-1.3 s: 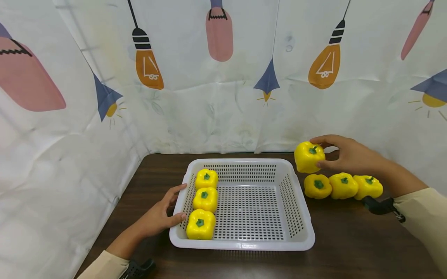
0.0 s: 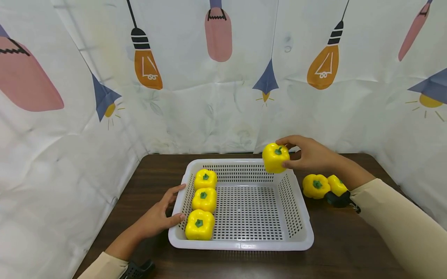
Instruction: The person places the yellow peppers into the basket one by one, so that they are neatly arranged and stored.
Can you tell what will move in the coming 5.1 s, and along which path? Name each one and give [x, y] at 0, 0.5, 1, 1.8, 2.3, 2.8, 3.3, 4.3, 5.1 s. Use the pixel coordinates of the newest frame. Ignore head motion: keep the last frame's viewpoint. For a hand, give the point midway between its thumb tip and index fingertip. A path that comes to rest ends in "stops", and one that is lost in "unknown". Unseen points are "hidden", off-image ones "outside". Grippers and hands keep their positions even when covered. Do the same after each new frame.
yellow bell pepper: [276, 158] [264, 161] [256, 165] [243, 171] [236, 174] [231, 177] [228, 180] stops
right hand: [274, 155] [262, 159] [253, 163] [239, 169] [232, 172] [226, 175] [222, 178] [222, 181] [235, 175]

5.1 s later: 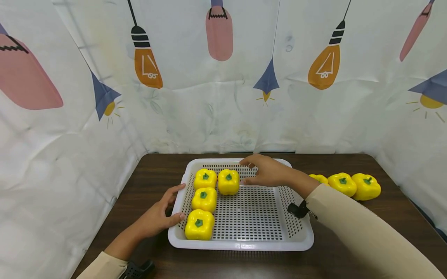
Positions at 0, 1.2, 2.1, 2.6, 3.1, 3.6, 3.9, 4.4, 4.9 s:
yellow bell pepper: [367, 187] [367, 187] [367, 187] [367, 187] [367, 187] [367, 187] [366, 186] [367, 186] [373, 177]
right hand: [235, 174] [288, 171] [330, 173] [348, 174] [359, 175] [360, 181] [360, 183] [365, 185] [374, 175]

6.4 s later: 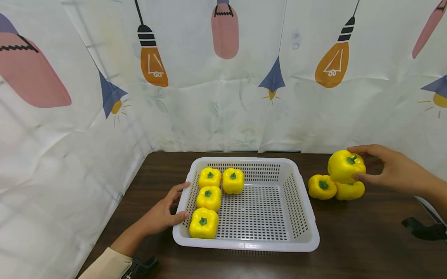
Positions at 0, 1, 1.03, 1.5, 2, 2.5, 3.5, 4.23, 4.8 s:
yellow bell pepper: [346, 167] [311, 174] [309, 174] [294, 177] [279, 178] [267, 180] [246, 185] [236, 193] [234, 197]
right hand: [348, 165] [309, 173] [308, 174] [291, 176] [276, 178] [262, 179] [241, 184] [230, 193] [228, 197]

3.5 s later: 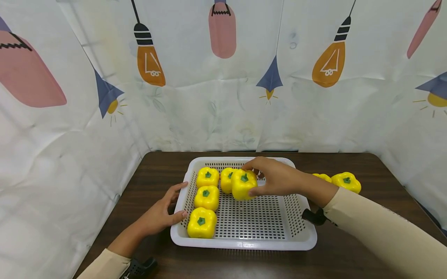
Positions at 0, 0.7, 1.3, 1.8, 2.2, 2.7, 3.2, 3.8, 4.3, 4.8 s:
yellow bell pepper: [244, 184] [234, 193] [232, 197] [230, 198] stops
right hand: [239, 184] [228, 193] [226, 197] [224, 199] [223, 201] [225, 202] [232, 191] [257, 181] [285, 176] [309, 174]

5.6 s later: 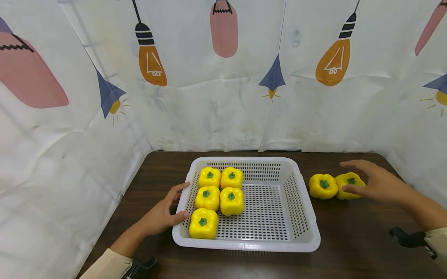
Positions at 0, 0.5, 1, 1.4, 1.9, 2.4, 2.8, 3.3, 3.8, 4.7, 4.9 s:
yellow bell pepper: [349, 186] [349, 186] [349, 186] [351, 186] [355, 183] [359, 173] [354, 170] [343, 174] [324, 181] [297, 194] [292, 197]
right hand: [338, 178] [345, 181] [347, 184] [351, 185] [356, 181] [362, 171] [357, 169] [343, 174] [326, 180] [297, 194] [290, 198]

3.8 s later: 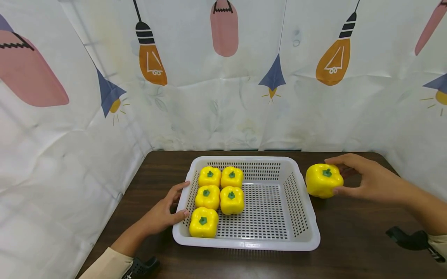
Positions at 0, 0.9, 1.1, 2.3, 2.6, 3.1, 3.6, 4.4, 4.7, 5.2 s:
yellow bell pepper: [324, 180] [298, 193] [292, 196] [257, 215] [250, 218] [240, 220] [234, 222] stops
right hand: [326, 179] [297, 193] [290, 198] [254, 216] [246, 220] [236, 221] [228, 224] [227, 225] [227, 224] [236, 219]

